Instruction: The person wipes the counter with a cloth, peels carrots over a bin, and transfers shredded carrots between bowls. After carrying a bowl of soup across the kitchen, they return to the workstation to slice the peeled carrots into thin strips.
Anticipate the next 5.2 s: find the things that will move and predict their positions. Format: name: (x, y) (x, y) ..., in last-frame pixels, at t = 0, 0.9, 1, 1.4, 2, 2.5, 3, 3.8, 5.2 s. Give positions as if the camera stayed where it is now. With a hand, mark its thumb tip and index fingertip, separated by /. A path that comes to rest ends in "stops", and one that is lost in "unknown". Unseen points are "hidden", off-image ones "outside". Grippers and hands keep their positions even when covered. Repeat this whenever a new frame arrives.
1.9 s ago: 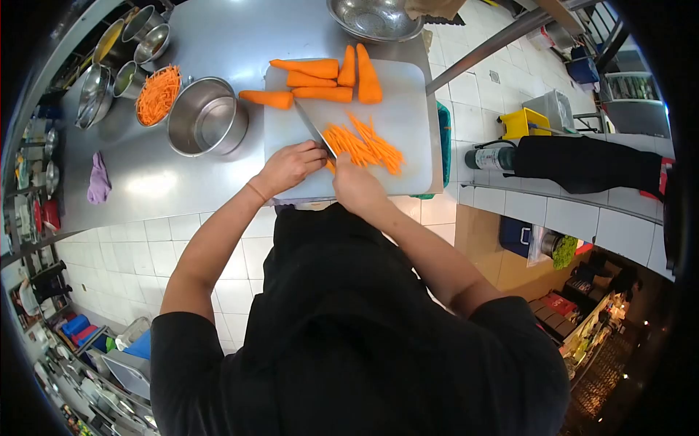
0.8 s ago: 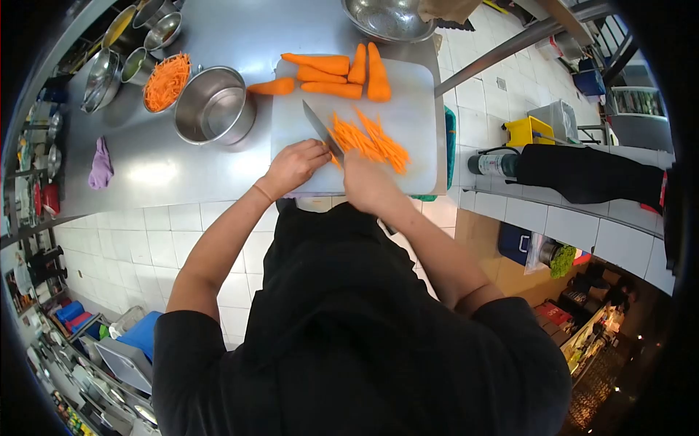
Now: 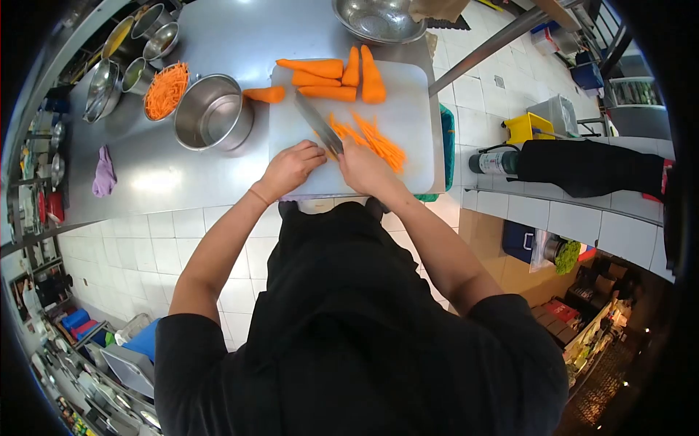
steel cleaver: (319, 124) (306, 122) (311, 127) (308, 126) (313, 120) (353, 141) (417, 186) (397, 167) (381, 123)
bunch of thin carrot strips: (370, 142) (370, 142) (370, 142) (370, 142) (370, 142) (367, 143) (372, 143) (372, 131) (233, 112)
left hand: (312, 163)/(323, 157) (309, 160)/(317, 153) (307, 160)/(317, 152) (303, 160)/(315, 153) (308, 158)/(317, 151) (373, 193)/(381, 169) (379, 195)/(385, 151) (401, 137)/(366, 115) (233, 114)/(227, 112)
right hand: (347, 154)/(349, 148) (330, 152)/(335, 149) (332, 159)/(338, 154) (327, 160)/(335, 155) (334, 147)/(338, 141) (395, 173)/(400, 168) (454, 205)/(460, 201) (404, 179)/(402, 185) (409, 159)/(412, 162)

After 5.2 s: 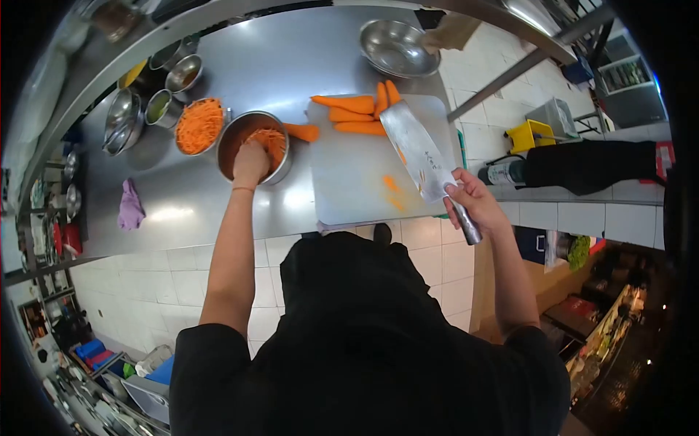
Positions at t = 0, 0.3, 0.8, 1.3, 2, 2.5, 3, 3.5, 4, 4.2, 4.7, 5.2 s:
steel cleaver: (421, 156) (447, 196) (420, 195) (376, 176) (308, 156) (424, 171) (479, 187) (447, 184) (410, 179) (397, 176) (392, 181) (402, 192)
bunch of thin carrot strips: (269, 147) (278, 167) stops
large peeled carrot: (393, 94) (393, 94) (393, 94) (393, 94) (393, 94) (393, 94) (421, 161) (405, 176) (397, 173) (379, 185) stops
small clump of carrot bits: (392, 189) (392, 189) (404, 192) (363, 173) hidden hidden hidden hidden hidden hidden hidden hidden
left hand: (269, 149)/(262, 146) (325, 153)/(318, 146) (402, 200)/(402, 182) (363, 182)/(357, 163) (288, 159)/(260, 146) (361, 127)/(353, 122) (404, 173)/(408, 153) (392, 188)/(395, 169) (395, 196)/(394, 177) (386, 210)/(387, 186) (390, 206)/(389, 187) (385, 197)/(387, 186)
right hand: (446, 186)/(448, 188) (463, 218)/(461, 221) (435, 216)/(433, 219) (398, 198)/(396, 202) (336, 176)/(336, 177) (442, 207)/(446, 203) (482, 223)/(484, 224) (456, 220)/(460, 215) (431, 209)/(436, 205) (424, 207)/(428, 202) (420, 214)/(424, 206) (430, 226)/(434, 216)

